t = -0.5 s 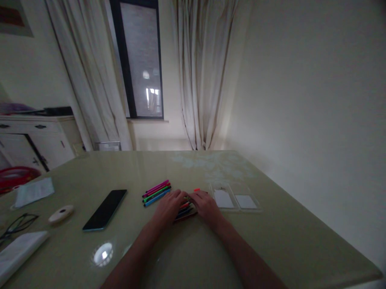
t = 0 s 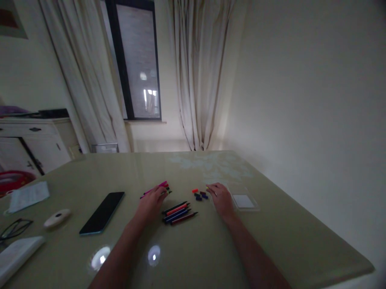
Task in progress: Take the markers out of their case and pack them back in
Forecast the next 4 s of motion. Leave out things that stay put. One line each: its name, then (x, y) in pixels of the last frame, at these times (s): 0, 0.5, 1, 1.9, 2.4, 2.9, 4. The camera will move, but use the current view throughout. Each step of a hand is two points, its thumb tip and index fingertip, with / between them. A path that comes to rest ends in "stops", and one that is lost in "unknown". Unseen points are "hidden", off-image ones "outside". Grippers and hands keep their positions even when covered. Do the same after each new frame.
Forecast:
lime marker: (163, 195) (173, 206) stops
light blue marker: (160, 196) (160, 196) (174, 199) (180, 198) (179, 198) (171, 201) hidden
dark green marker: (156, 197) (156, 197) (156, 197) (156, 197) (156, 197) hidden (183, 198)
light blue marker cap: (171, 194) (176, 195) (181, 196) (188, 196) (199, 196) (207, 196) hidden
left hand: (166, 193)/(168, 194) (160, 195)/(162, 193) (173, 198)/(175, 197) (184, 199)/(185, 200) (186, 199)/(187, 198) (174, 201)/(174, 200) (184, 200)/(184, 204)
right hand: (208, 188)/(204, 186) (208, 192)/(202, 189) (188, 199)/(184, 189) (189, 198)/(185, 197) (191, 196)/(187, 196) (205, 197)/(204, 197) (188, 200)/(184, 198)

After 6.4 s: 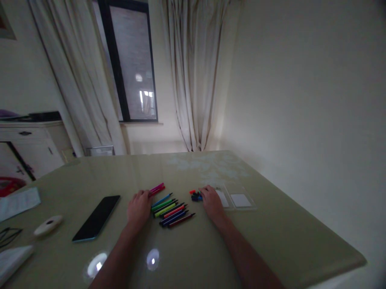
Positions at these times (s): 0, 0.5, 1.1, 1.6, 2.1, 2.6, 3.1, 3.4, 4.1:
red marker: (155, 195) (156, 195) (180, 199) (161, 197) (163, 202) stops
pink marker: (151, 193) (151, 193) (151, 193) (152, 194) (152, 195) (180, 199) (162, 198) (163, 204) (163, 204)
magenta marker: (156, 188) (156, 188) (156, 188) (156, 188) (156, 188) (156, 188) (156, 188) (154, 188) (184, 194)
pink marker cap: hidden hidden (159, 189) (158, 190) (158, 191) (186, 199) (207, 190) hidden hidden
left hand: (151, 195)/(151, 194) (152, 196)/(153, 198) (180, 200)/(183, 200) (164, 197)/(165, 197) (149, 197)/(148, 196) (179, 202)/(181, 201) (162, 195)/(162, 198) (152, 192)/(154, 191) (176, 193)/(177, 194)
right hand: (202, 193)/(196, 192) (196, 194)/(191, 192) (191, 197)/(185, 196) (199, 192)/(196, 191) (196, 194)/(192, 193) (185, 201)/(181, 196) (205, 189)/(202, 185) (199, 194)/(193, 192) (189, 198)/(185, 192)

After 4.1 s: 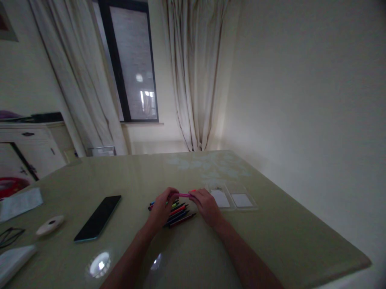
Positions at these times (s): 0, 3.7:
magenta marker: (184, 195) (150, 213)
left hand: (177, 194)/(178, 195) (191, 241)/(195, 235)

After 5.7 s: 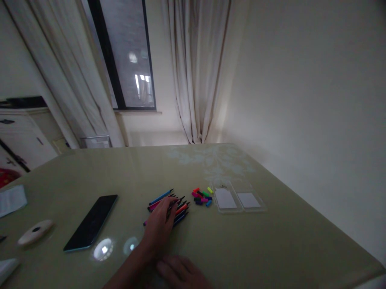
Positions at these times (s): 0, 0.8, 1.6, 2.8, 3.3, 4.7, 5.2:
brown marker: (175, 206) (178, 208) (185, 210) (187, 210) (188, 213) (197, 198) (194, 222)
brown marker cap: hidden (197, 225) (197, 206) (195, 207) (194, 212) (208, 196) (206, 220)
left hand: (176, 204)/(178, 202) (177, 205)/(181, 202) (184, 210)/(188, 207) (185, 211)/(189, 207) (188, 215)/(190, 212) (185, 219)/(186, 202) (174, 209)/(176, 203)

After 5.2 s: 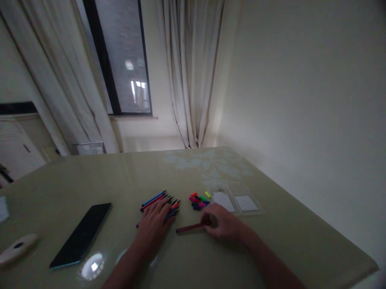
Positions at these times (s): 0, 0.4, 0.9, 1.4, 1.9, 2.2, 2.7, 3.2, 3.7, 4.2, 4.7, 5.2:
pink marker: (158, 207) (158, 207) (158, 207) (158, 207) (158, 207) (158, 207) (158, 207) (169, 203) (170, 204) (180, 208) (197, 236) (193, 246)
pink marker cap: hidden hidden hidden (191, 202) (187, 203) (188, 203) (189, 199) (191, 196) (191, 196) (190, 204) (209, 234) (208, 239)
left hand: (171, 215)/(173, 209) (172, 217)/(172, 215) (161, 209)/(162, 210) (150, 204)/(151, 209) (148, 204)/(150, 205) (148, 205)/(148, 207) (148, 204)/(149, 206) (162, 204)/(163, 205) (162, 204)/(164, 207) (170, 210)/(173, 210) (187, 239)/(191, 239) (174, 227)/(174, 228)
right hand: (207, 228)/(202, 224) (194, 198)/(193, 199) (195, 198)/(193, 200) (194, 201)/(191, 201) (190, 204)/(188, 202) (190, 204)/(187, 202) (191, 200)/(189, 200) (193, 197)/(190, 196) (193, 198)/(190, 196) (190, 205)/(188, 203) (199, 202)/(200, 204) (197, 210)/(196, 209)

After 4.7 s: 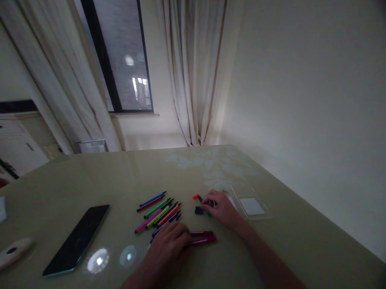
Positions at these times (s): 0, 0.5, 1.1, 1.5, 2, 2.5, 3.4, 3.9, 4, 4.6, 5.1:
dark green marker: (163, 215) (163, 215) (163, 215) (163, 215) (163, 215) (163, 215) (163, 215) (163, 215) (163, 215) (167, 211) (172, 210)
pink marker: (199, 242) (195, 252) stops
navy marker: hidden hidden hidden (171, 221) (175, 216) (184, 215) (183, 241) stops
navy marker cap: (199, 211) (199, 210) (194, 207) (193, 206) (193, 206) (193, 212) (198, 233) stops
left hand: (189, 244)/(193, 244) (175, 231)/(174, 232) (169, 226)/(166, 227) (165, 224)/(165, 226) (169, 219)/(170, 221) (173, 218)/(176, 216) (164, 213)/(166, 215) (148, 206)/(152, 204) (154, 208)/(156, 209) (160, 214)/(163, 217) (167, 213)/(168, 212)
right hand: (201, 204)/(202, 206) (199, 212)/(198, 211) (196, 210)/(192, 208) (195, 209)/(191, 207) (193, 207)/(190, 206) (191, 213)/(189, 212) (200, 208)/(197, 206) (199, 206)/(195, 204) (198, 206)/(195, 204) (193, 206)/(190, 204) (193, 207)/(191, 203)

